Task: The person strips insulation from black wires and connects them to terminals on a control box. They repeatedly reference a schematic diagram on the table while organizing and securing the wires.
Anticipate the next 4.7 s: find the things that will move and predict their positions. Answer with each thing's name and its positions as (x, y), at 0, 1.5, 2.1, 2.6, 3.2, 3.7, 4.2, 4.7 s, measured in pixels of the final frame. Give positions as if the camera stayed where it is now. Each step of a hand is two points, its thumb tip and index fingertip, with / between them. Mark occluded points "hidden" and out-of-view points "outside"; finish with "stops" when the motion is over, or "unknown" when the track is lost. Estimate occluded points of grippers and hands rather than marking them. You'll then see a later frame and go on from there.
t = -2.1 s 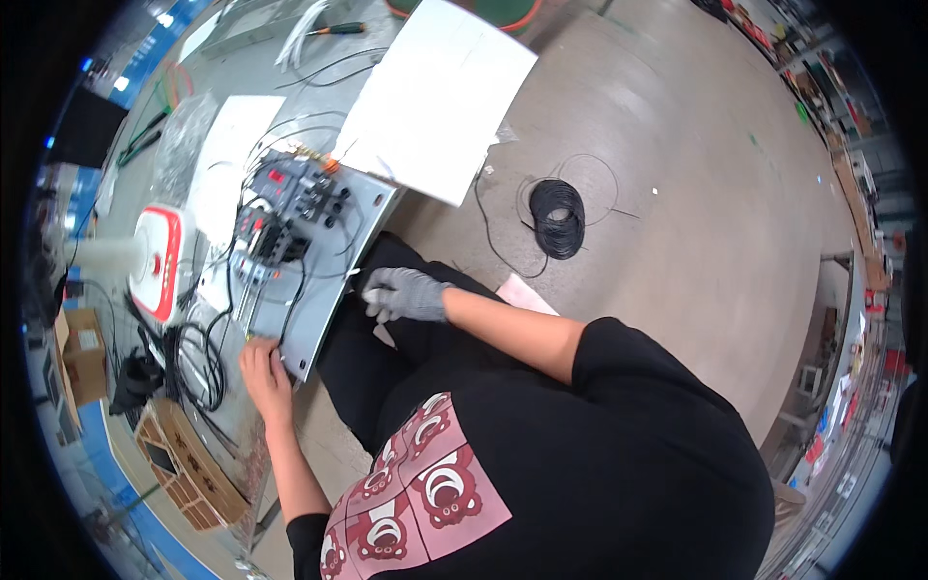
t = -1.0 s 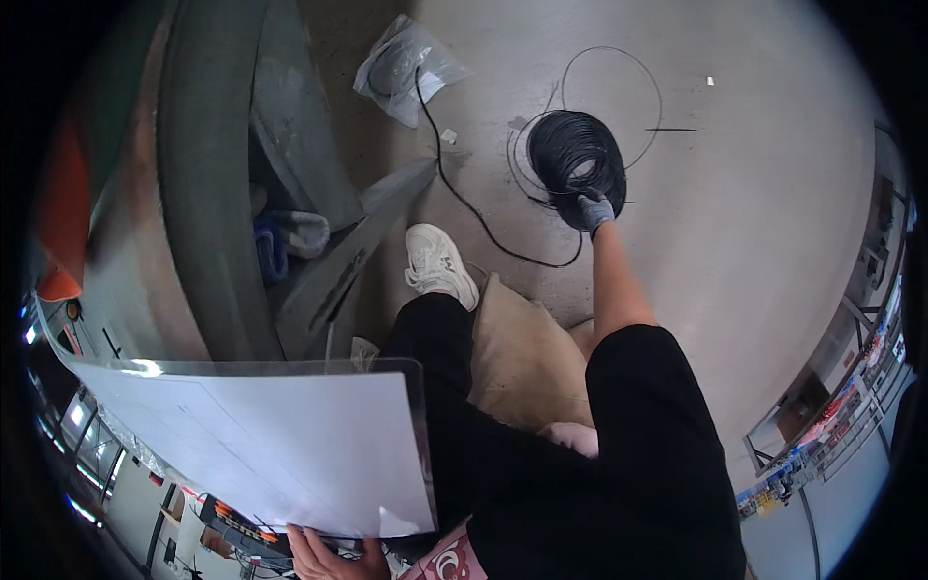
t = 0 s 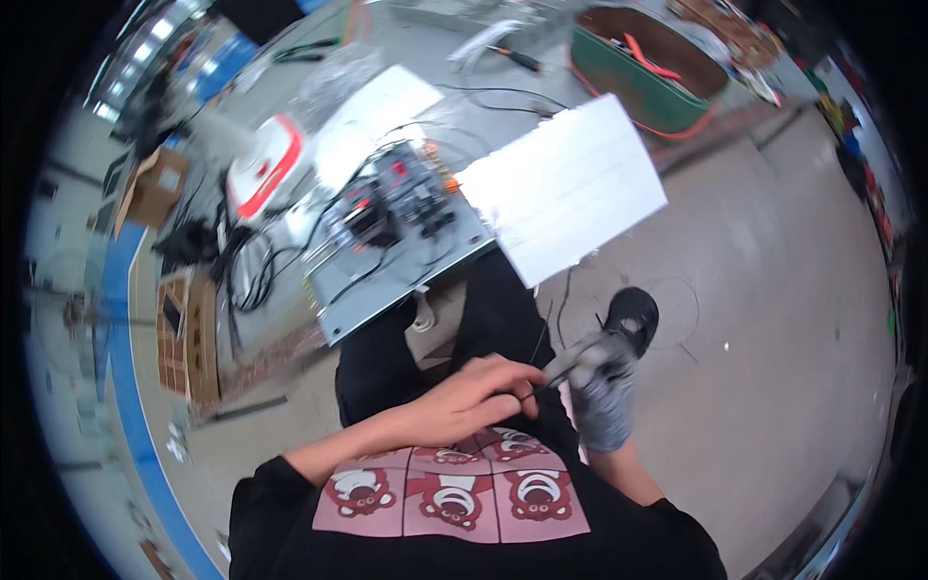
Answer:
thin black wire: (541, 384) (346, 333) (319, 332) (321, 320) (318, 318) (319, 311) (276, 300) (279, 321)
white wire marker tubing strip: hidden (282, 216) (282, 216) (282, 216) (282, 216) (288, 216) (233, 287) (241, 326)
left hand: (519, 405)/(538, 382) (263, 330)/(261, 328) (258, 242)/(259, 239) (262, 248)/(259, 249) (261, 248)/(258, 248) (271, 218)/(270, 214) (253, 284)/(256, 276) (262, 327)/(265, 317)
right hand: (579, 373)/(583, 368) (357, 334)/(363, 336) (336, 332)/(335, 332) (340, 326)/(339, 324) (337, 324)/(337, 323) (335, 318)/(334, 320) (296, 300)/(296, 297) (300, 321)/(301, 315)

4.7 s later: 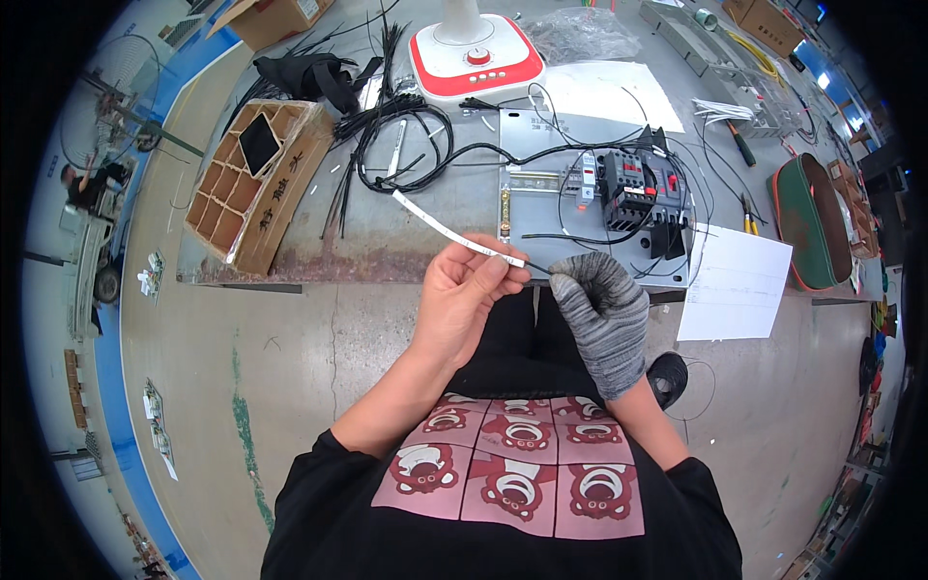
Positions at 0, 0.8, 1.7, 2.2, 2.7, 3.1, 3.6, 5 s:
thin black wire: (542, 270) (542, 282) (529, 288) (521, 314) (526, 291) (536, 310) (516, 299) (535, 294)
white wire marker tubing strip: (455, 238) (467, 245) (455, 255) (437, 264) (457, 260) (352, 233) (438, 276) (468, 259)
left hand: (497, 259)/(505, 249) (512, 273)/(514, 263) (504, 278)/(509, 273) (486, 275)/(489, 274) (509, 282)/(511, 279) (380, 219)/(388, 234) (507, 286)/(502, 287) (508, 283)/(516, 277)
right hand: (557, 280)/(560, 274) (556, 295)/(561, 285) (542, 304)/(545, 287) (531, 322)/(535, 308) (529, 301)/(538, 296) (544, 313)/(549, 315) (521, 304)/(526, 292) (536, 301)/(540, 278)

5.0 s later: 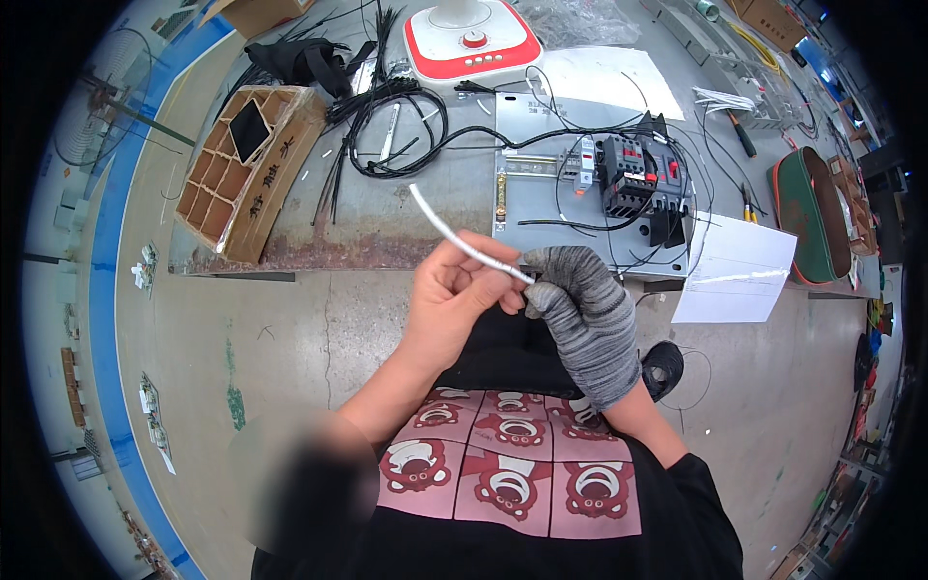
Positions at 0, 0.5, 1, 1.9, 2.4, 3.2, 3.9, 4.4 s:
thin black wire: (532, 281) (550, 296) (540, 295) (545, 284) (547, 278) (549, 301) (524, 328) (540, 315)
white wire marker tubing strip: (463, 245) (305, 202) (488, 257) (452, 234) (450, 240) (506, 276) (304, 188) (304, 192)
left hand: (504, 271)/(512, 264) (323, 201)/(331, 201) (529, 285)/(526, 277) (498, 254)/(509, 242) (496, 261)/(505, 251) (521, 292)/(526, 290) (310, 205)/(305, 213) (529, 326)/(542, 310)
right hand: (533, 289)/(538, 265) (561, 302)/(556, 300) (539, 305)/(546, 287) unknown

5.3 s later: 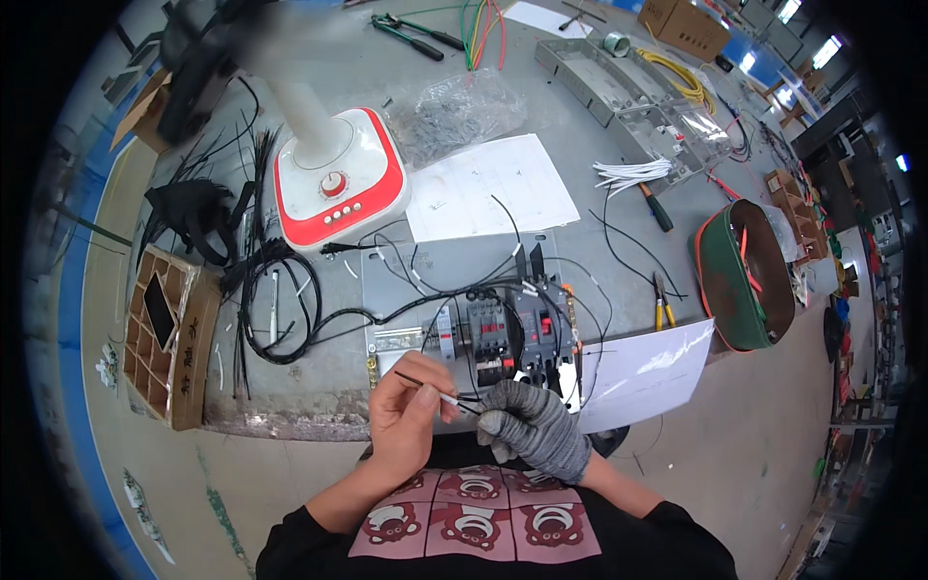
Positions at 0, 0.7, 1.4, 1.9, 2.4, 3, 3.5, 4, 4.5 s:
thin black wire: (461, 405) (467, 505) (592, 353) (610, 362) stops
left hand: (435, 388)/(445, 390) (460, 523)/(473, 504) (445, 259)/(453, 238) (442, 247)/(454, 230) (412, 244)/(456, 222) (427, 250)/(451, 230) (438, 211)/(453, 187) (443, 190)/(464, 161) (441, 194)/(469, 170)
right hand: (483, 417)/(477, 419) (503, 511)/(498, 502) (593, 380)/(588, 385) (612, 381)/(603, 383) stops

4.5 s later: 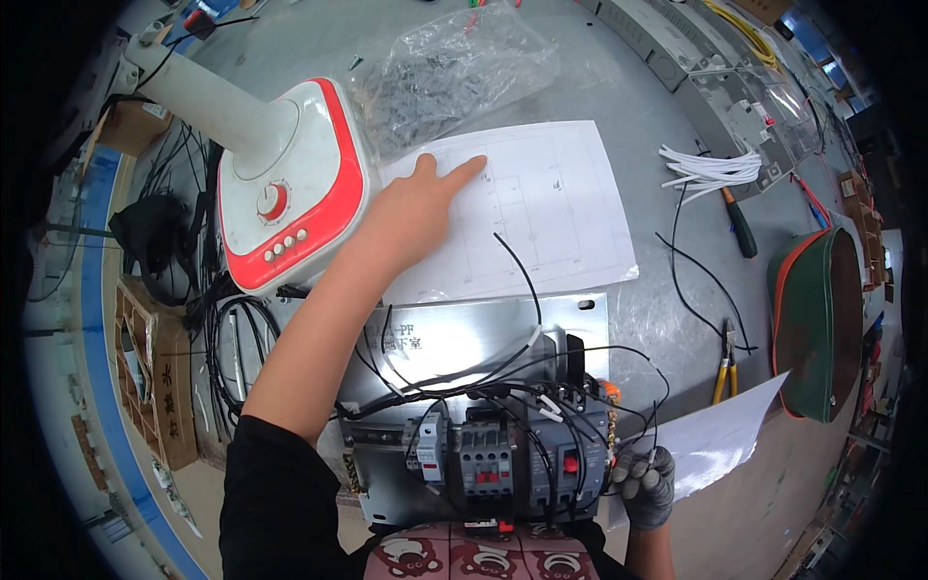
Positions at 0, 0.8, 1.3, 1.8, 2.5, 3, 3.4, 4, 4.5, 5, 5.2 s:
left hand: (430, 203)/(475, 161) (429, 208)/(464, 161) (425, 211)/(472, 170) (428, 210)/(451, 161) (468, 188)/(507, 146) (476, 204)/(548, 175) (480, 200)/(547, 174) (476, 200)/(540, 176) (477, 199)/(532, 174) (468, 199)/(502, 170) (465, 206)/(498, 179)

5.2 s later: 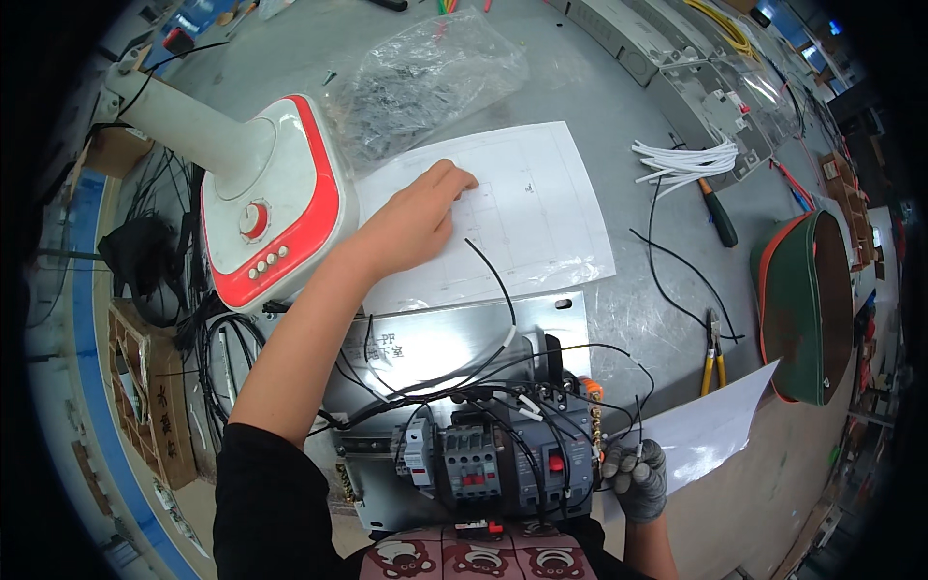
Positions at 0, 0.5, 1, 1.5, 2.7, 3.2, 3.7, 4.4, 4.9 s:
thin black wire: (639, 439) (640, 438) (642, 437) (643, 440) (431, 575) (423, 523) (462, 446) (478, 455) (478, 456)
left hand: (439, 215)/(470, 186) (423, 246)/(472, 217) (418, 259)/(471, 231) (410, 266)/(467, 242) outside (419, 559)/(443, 546) (463, 452)/(488, 437) (472, 450)/(494, 453) (474, 450)/(494, 455)
right hand: (642, 467)/(630, 468) (643, 467)/(630, 467) (644, 467)/(631, 466) (645, 469)/(632, 465) (548, 576)/(542, 570) (527, 540)/(521, 527) (515, 487)/(516, 469) stops

